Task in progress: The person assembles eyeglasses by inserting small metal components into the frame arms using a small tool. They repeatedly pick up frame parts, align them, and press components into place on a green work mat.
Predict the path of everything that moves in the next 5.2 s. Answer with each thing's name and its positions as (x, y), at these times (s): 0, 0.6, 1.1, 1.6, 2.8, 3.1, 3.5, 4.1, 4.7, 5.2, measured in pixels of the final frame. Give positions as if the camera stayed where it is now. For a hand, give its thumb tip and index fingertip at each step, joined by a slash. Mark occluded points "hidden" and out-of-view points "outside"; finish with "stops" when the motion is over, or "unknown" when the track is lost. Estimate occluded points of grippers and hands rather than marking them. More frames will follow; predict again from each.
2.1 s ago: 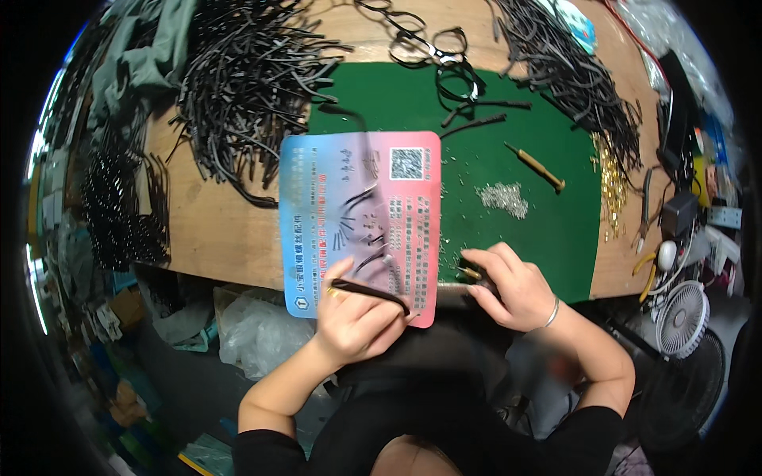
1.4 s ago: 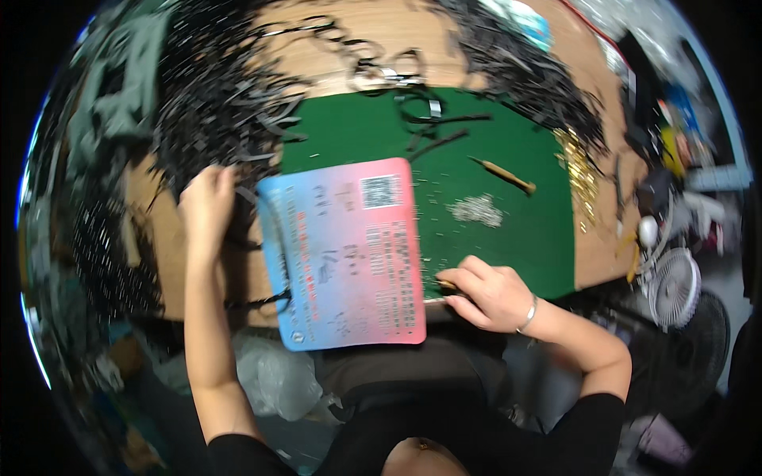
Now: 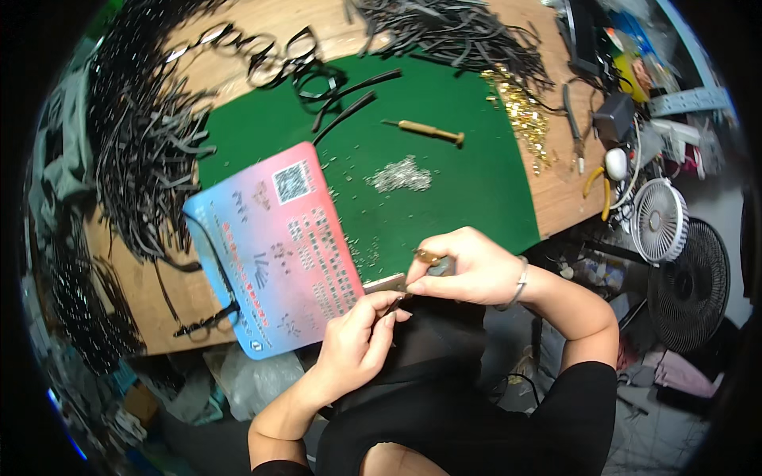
small green-handled pliers: (436, 261) (409, 265) (416, 271) (434, 219) hidden hidden (399, 304) (379, 286) (416, 260) (486, 86)
black temple arm: (388, 309) (378, 314) (370, 314) (352, 282) (347, 284) (348, 282) (349, 280) (350, 279) hidden hidden
black temple arm: (344, 115) (344, 115) (344, 115) (344, 115) (344, 115) (344, 115) (344, 115) (344, 115) (342, 107) (351, 166)
left hand: (388, 316)/(394, 292) (382, 318)/(393, 300) (363, 320)/(370, 292) (352, 289)/(355, 258) (349, 287)/(352, 265) (351, 286)/(348, 262) (351, 281)/(345, 256) (351, 279)/(352, 253) (355, 110)/(350, 104) (324, 280)/(323, 263)
right hand: (417, 292)/(416, 285) (390, 306)/(393, 295) (401, 302)/(394, 245) (434, 246)/(426, 206) (398, 292)/(377, 270) (385, 296)/(372, 279) (377, 284)/(360, 279) (381, 298)/(370, 271) (409, 273)/(400, 248) (490, 103)/(499, 98)

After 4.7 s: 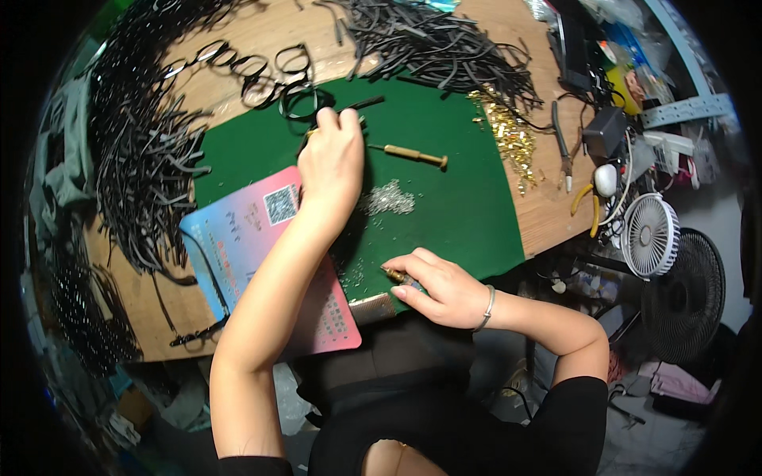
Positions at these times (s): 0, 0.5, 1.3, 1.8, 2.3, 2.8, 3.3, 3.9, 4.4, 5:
small green-handled pliers: (402, 280) (477, 106) (391, 285) (390, 270) (388, 292) (431, 241) (425, 242) (361, 300) stops
black temple arm: hidden hidden (338, 338) (341, 330) (349, 342) (333, 312) (322, 304) (320, 310) (338, 313) (336, 317)
black temple arm: (333, 129) (339, 189) (357, 319) (363, 316) (367, 330) (343, 292) (333, 292) (333, 301) (339, 292) (337, 293)
left hand: (346, 131)/(341, 125) (310, 300)/(309, 284) (358, 324)/(374, 305) (365, 320)/(380, 306) (368, 331)/(381, 310) (339, 302)/(346, 275) (332, 301)/(336, 278) (329, 295)/(331, 275) (337, 303)/(331, 272) (335, 304)/(333, 271)
right hand: (395, 292)/(387, 268) (480, 123)/(489, 117) (370, 303)/(376, 292) (367, 301)/(375, 299) (369, 325)/(371, 302) (416, 263)/(405, 233) (417, 259)/(395, 230) (366, 309)/(350, 290) (360, 306)/(349, 292) (356, 302)/(346, 288)

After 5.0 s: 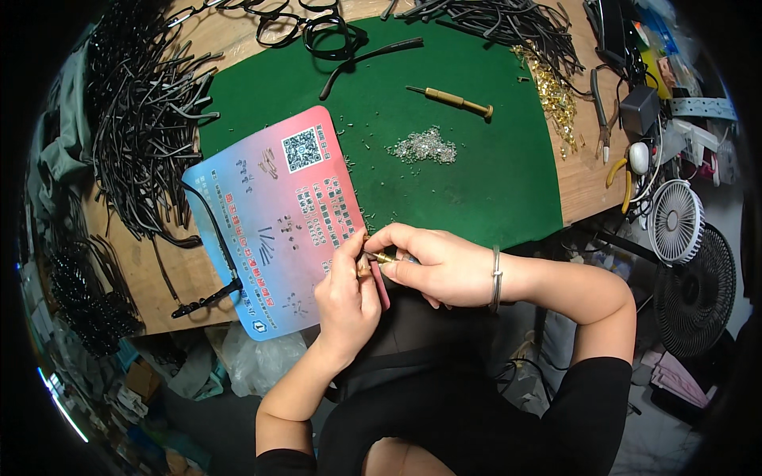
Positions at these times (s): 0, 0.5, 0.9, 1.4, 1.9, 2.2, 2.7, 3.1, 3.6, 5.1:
small green-handled pliers: (393, 258) (399, 256) (424, 198) (363, 3) (407, 283) (423, 258) (433, 238) (422, 227) (431, 223) (411, 236)
black temple arm: (361, 280) (317, 260) (320, 314) (296, 341) (304, 314) (335, 302) (341, 307) (342, 311) (351, 309) (332, 315)
black temple arm: (363, 252) (321, 229) (347, 300) (353, 296) (259, 249) (268, 266) (301, 281) (305, 293) (318, 294) (291, 226)
black eyeglass frame front: (332, 37) (332, 37) (332, 37) (324, 31) (374, 283) (374, 290) (360, 298) (357, 298) (365, 294) (362, 311)
left hand: (360, 264)/(359, 227) (326, 241)/(303, 197) (320, 248)/(324, 219) (344, 271)/(345, 257) (294, 238)/(293, 230) (322, 237)/(322, 231) (331, 240)/(331, 233) (331, 241)/(334, 235) (332, 243)/(336, 232) (351, 241)/(353, 235)
right hand: (386, 263)/(372, 247) (407, 263)/(392, 230) (410, 210)/(415, 194) (373, 15)/(375, 7) (389, 299)/(400, 291) (410, 282)/(403, 244) (429, 257)/(412, 219) (417, 250)/(389, 219) (421, 243)/(395, 205) (400, 265)/(370, 244)

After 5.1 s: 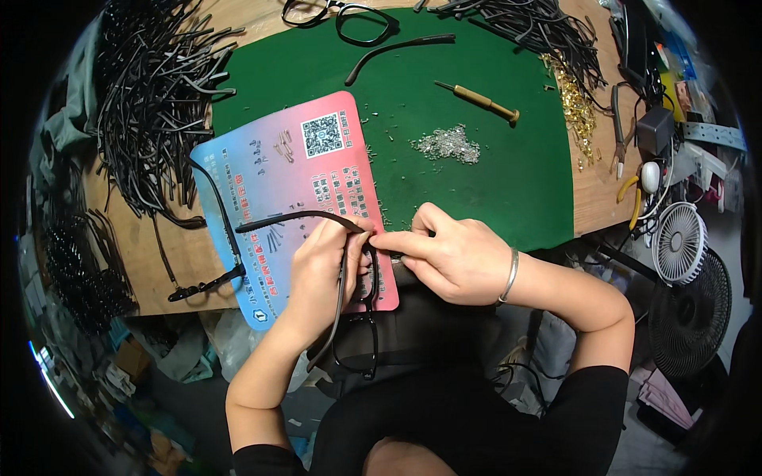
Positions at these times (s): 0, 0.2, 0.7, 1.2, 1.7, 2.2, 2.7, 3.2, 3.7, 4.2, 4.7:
small green-handled pliers: (426, 234) (423, 233) (419, 230) (425, 257) (463, 236) (457, 237) (458, 231) (442, 259) (427, 262) (415, 260) (418, 245)
black temple arm: (338, 309) (345, 315) (355, 310) (343, 236) (281, 270) (376, 367) (321, 352) (335, 336) (345, 352) (342, 348) (247, 220)
black temple arm: (302, 214) (309, 224) (312, 228) (288, 154) (274, 163) (264, 174) (237, 152) (250, 145) (255, 154) (269, 142) (261, 115)
black eyeglass frame front: (369, 307) (372, 306) (377, 303) (353, 229) (350, 228) (346, 221) (340, 215) (344, 212) (349, 214) stops
left hand: (363, 234)/(366, 228) (361, 233)/(365, 225) (364, 232)/(364, 224) (320, 167)/(321, 150) (311, 255)/(310, 229) (373, 305)/(380, 293) (373, 287)/(368, 281) (377, 278)/(367, 276) (369, 278)/(369, 278) (375, 277)/(368, 279) (407, 286)/(365, 242)
right hand: (413, 263)/(383, 239) (416, 258)/(386, 233) (411, 246)/(390, 224) (428, 280)/(411, 241) (452, 256)/(430, 229) (448, 254)/(421, 224) (446, 252)/(419, 222) (431, 285)/(399, 270) (422, 283)/(391, 271) (417, 274)/(387, 254) (425, 263)/(409, 225)

